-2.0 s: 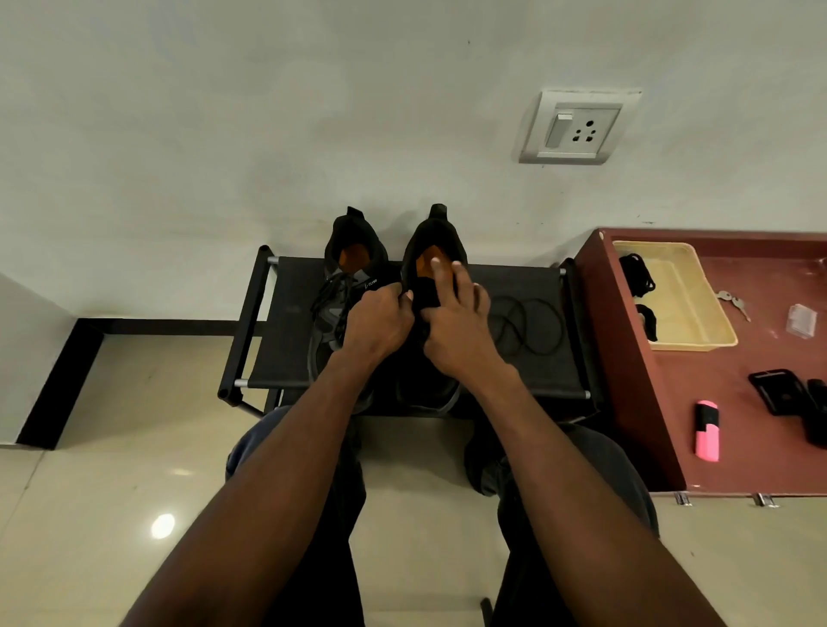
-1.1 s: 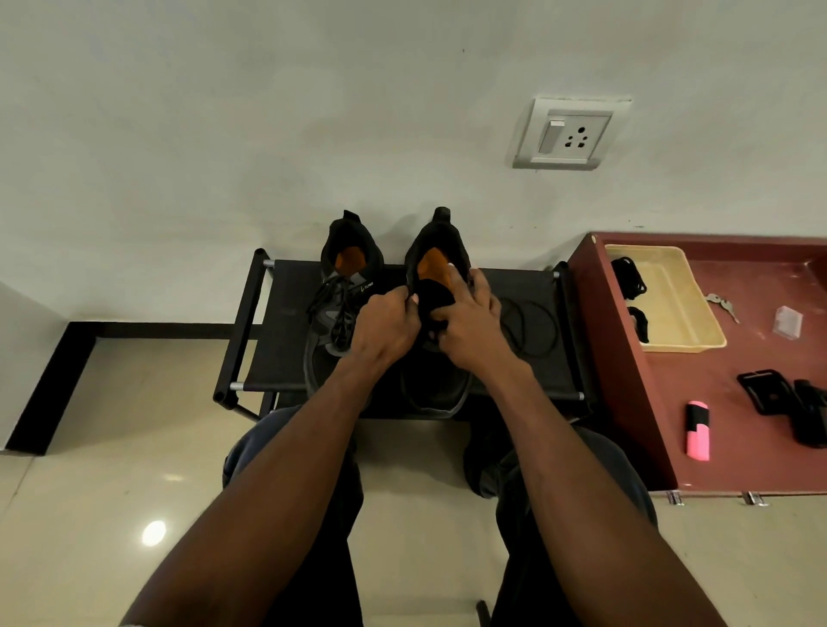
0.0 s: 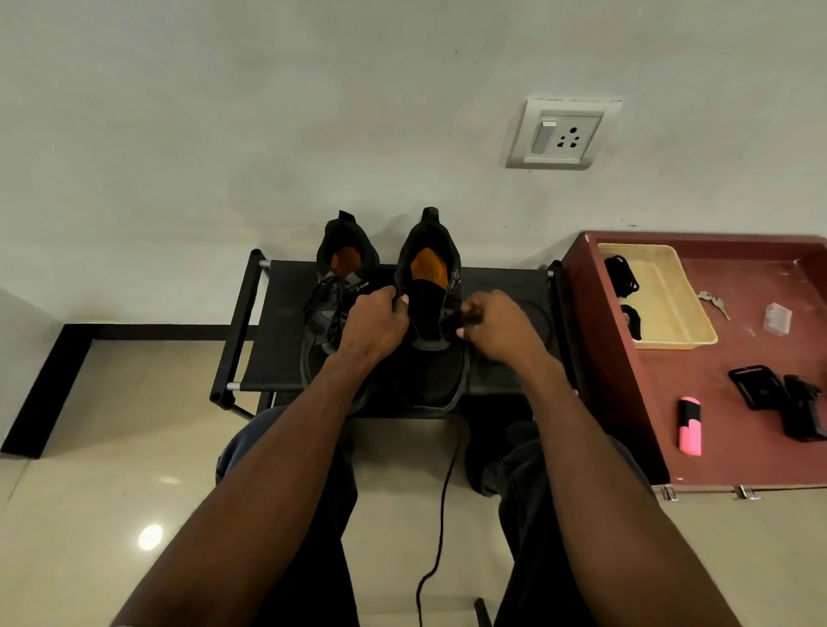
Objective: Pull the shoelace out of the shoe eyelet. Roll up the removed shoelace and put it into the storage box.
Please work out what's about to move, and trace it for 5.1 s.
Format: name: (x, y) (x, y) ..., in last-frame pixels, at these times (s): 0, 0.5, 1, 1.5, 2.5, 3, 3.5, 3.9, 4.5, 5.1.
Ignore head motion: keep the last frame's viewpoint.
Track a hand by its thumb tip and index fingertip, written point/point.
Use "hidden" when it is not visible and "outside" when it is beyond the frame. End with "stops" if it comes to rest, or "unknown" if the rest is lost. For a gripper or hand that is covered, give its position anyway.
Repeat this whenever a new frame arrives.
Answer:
black shoelace: (463, 339) (459, 347) (448, 354) (431, 344) (417, 332) (356, 283) (423, 316) (407, 293) (383, 278) (382, 412)
left hand: (405, 296)/(397, 316) (408, 296)/(399, 316) (411, 294)/(397, 314) (441, 342)/(433, 326) (431, 324)/(430, 311) (288, 250)/(291, 257) (441, 325)/(435, 319) (398, 277)/(393, 287) (353, 268)/(367, 279) (382, 386)/(383, 401)
right hand: (458, 331)/(462, 320) (446, 338)/(453, 338) (430, 348)/(440, 355) (438, 302)/(461, 311) (434, 301)/(458, 307) (436, 301)/(462, 309) (438, 301)/(461, 308) (439, 302)/(465, 309) (441, 304)/(457, 312) (429, 381)/(417, 356)

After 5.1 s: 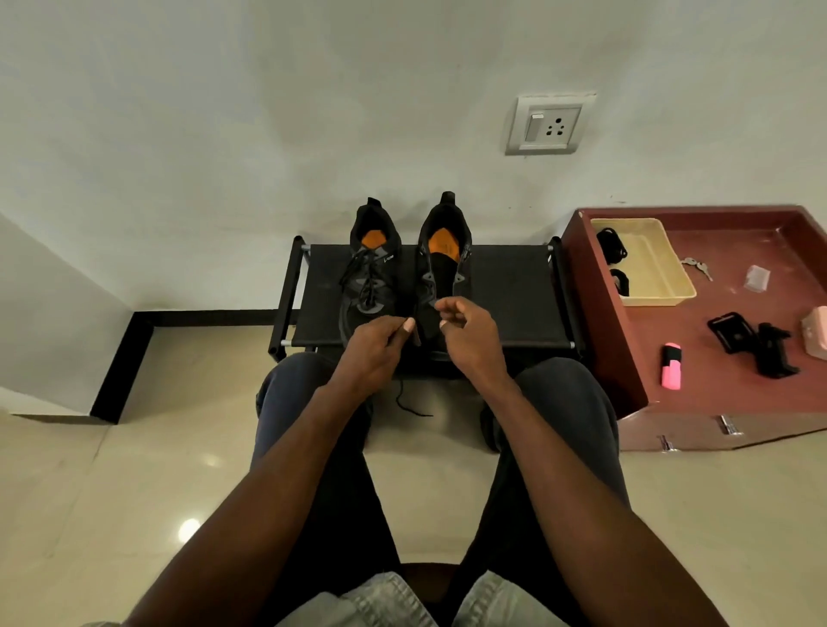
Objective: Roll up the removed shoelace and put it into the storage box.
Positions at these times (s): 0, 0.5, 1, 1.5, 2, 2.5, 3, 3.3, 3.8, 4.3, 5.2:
black shoelace: (408, 349) (425, 374) (414, 384) (415, 409) (417, 406) (413, 398) (409, 395) (412, 395) (421, 353) (404, 351) (417, 334)
left hand: (409, 322)/(409, 338) (391, 307)/(389, 327) (404, 319)/(404, 336) (406, 318)/(409, 334) (407, 315)/(410, 333) (409, 322)/(414, 340) (413, 323)/(417, 343) (392, 298)/(403, 305) (415, 311)/(427, 338) (380, 283)/(409, 302) (406, 291)/(437, 339)
right hand: (445, 323)/(435, 304) (471, 342)/(472, 349) (463, 311)/(453, 317) (449, 307)/(437, 312) (435, 317)/(418, 315) (447, 313)/(431, 309) (437, 309)/(425, 315) (410, 351)/(406, 363) (440, 302)/(431, 313) (407, 351)/(404, 363) (434, 302)/(427, 313)

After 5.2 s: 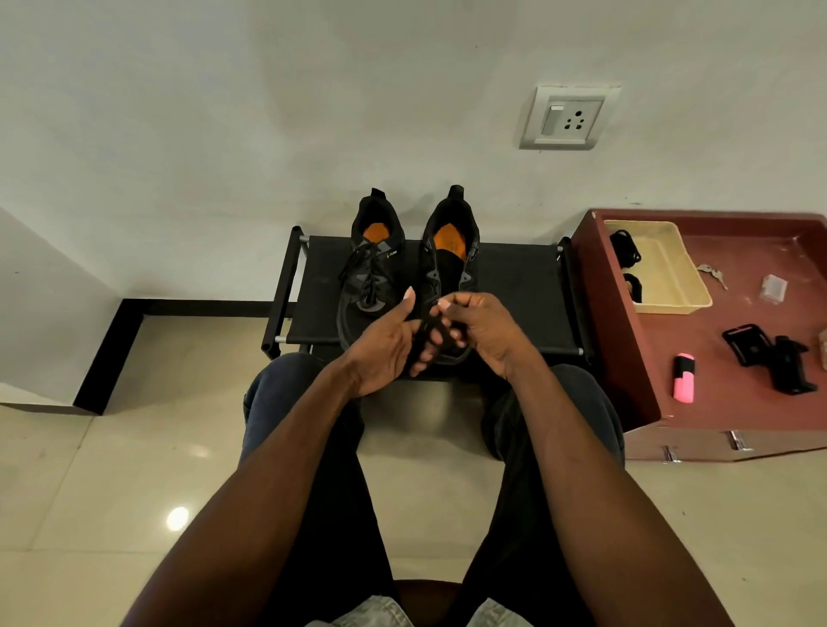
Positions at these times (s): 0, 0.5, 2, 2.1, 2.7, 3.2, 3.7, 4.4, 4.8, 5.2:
black shoelace: (421, 336) (399, 336) (404, 332) (417, 332) (395, 324) (419, 341) (415, 327) (419, 326) (517, 282) (685, 246)
left hand: (411, 290)/(443, 343) (380, 276)/(414, 310) (392, 276)/(424, 309) (414, 287)/(442, 332) (371, 274)/(413, 297) (436, 338)/(441, 344) (416, 312)/(416, 329) (401, 300)/(411, 305) (488, 239)/(489, 260) (613, 238)/(610, 250)
right hand: (440, 303)/(432, 314) (407, 350)/(405, 364) (418, 335)/(413, 348) (444, 298)/(434, 309) (416, 350)/(411, 363) (435, 316)/(435, 317) (422, 329)/(429, 324) (435, 326)/(443, 320) (544, 281)/(552, 277) (704, 249)/(721, 250)

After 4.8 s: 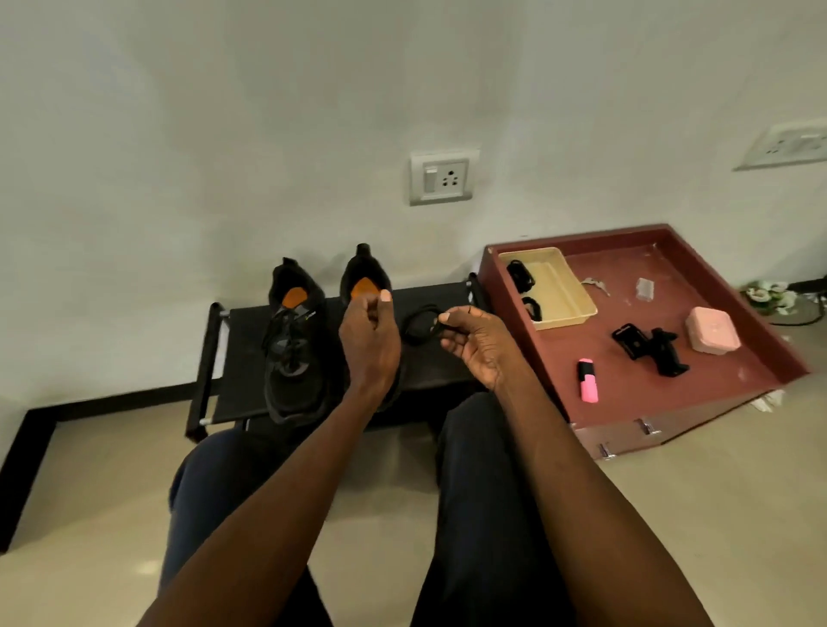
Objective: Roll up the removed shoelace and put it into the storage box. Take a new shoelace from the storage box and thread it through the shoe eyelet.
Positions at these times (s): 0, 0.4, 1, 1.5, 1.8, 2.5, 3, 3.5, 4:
black shoelace: (421, 324) (561, 267) (546, 266) stops
black shoelace: (288, 339) (288, 339) (288, 339) (288, 339) (288, 339) (300, 338) (305, 330) (297, 325) (295, 324)
left hand: (383, 292)/(388, 310) (499, 271)/(498, 282) (504, 276)/(502, 286) (471, 266)/(475, 278) (334, 293)/(339, 307) (285, 360)/(278, 362) (287, 340)/(275, 333) (254, 315)/(257, 313) (249, 318)/(251, 314)
right hand: (442, 320)/(446, 316) (574, 268)/(587, 267) (557, 282)/(557, 280) (511, 256)/(509, 254) (381, 288)/(376, 290) (319, 333)/(320, 322) (331, 309)/(329, 312) (348, 316)/(341, 317) (353, 326)/(349, 320)

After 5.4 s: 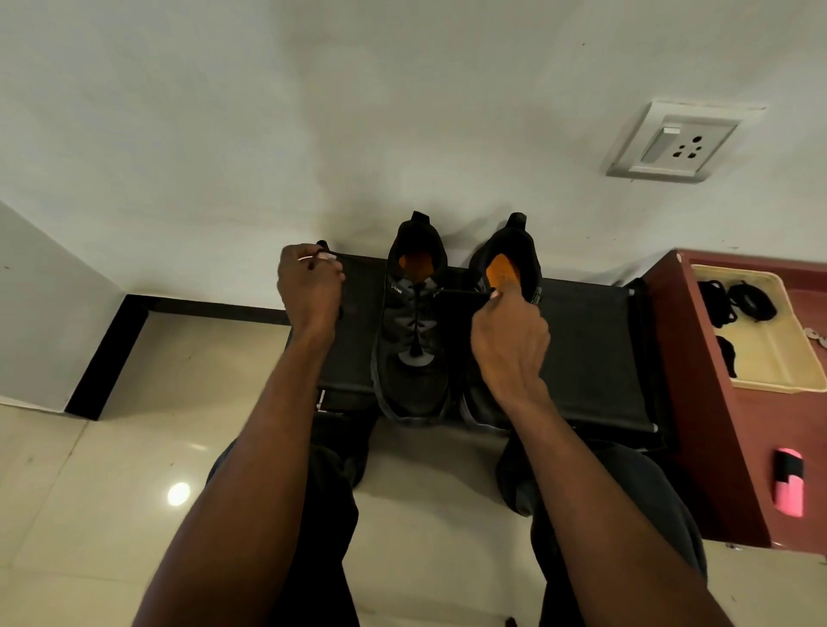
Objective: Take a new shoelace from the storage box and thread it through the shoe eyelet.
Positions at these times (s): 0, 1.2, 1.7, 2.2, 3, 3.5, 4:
black shoelace: (413, 292) (412, 302) (409, 309) (408, 323) (415, 297) stops
left hand: (317, 262)/(320, 250) (361, 263)/(363, 256) (351, 286)/(359, 271) (408, 261)/(387, 282) (394, 259)/(388, 264) (412, 287)/(415, 279) (406, 272)/(402, 252)
right hand: (504, 294)/(505, 288) (442, 301)/(444, 312) (431, 341)/(424, 350) (422, 262)/(440, 278) (439, 270)/(445, 285) (433, 287)/(427, 284) (428, 276)/(434, 257)

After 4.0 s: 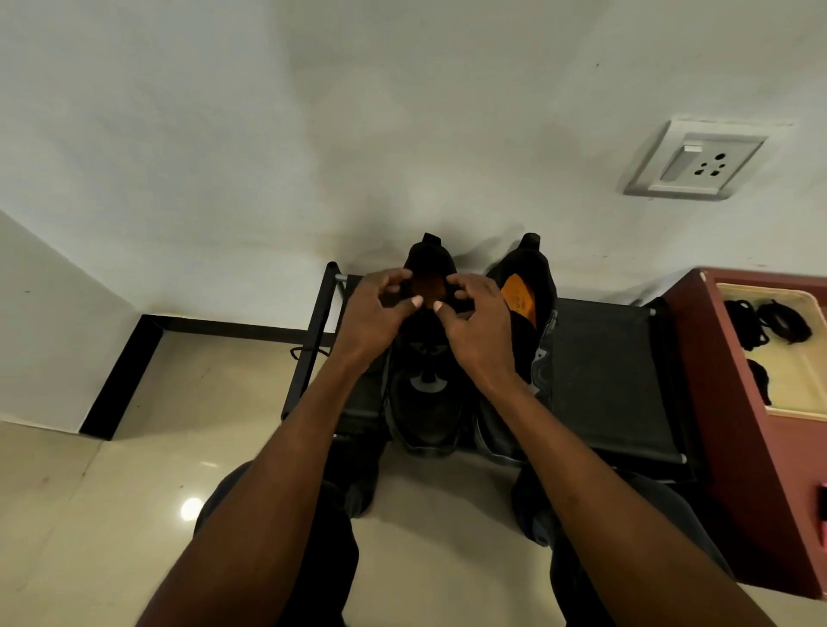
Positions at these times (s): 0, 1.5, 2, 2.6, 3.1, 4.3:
black shoelace: (428, 326) (427, 336) (425, 339) (426, 350) (430, 332) (433, 327)
left hand: (417, 298)/(412, 277) (394, 380)/(367, 423) (381, 323)/(378, 343) (417, 295)/(398, 310) (415, 287)/(406, 288) (424, 275)/(429, 283)
right hand: (439, 302)/(446, 282) (466, 470)/(494, 484) (445, 347)/(448, 362) (439, 296)/(456, 312) (456, 300)/(466, 323) (459, 297)/(471, 316)

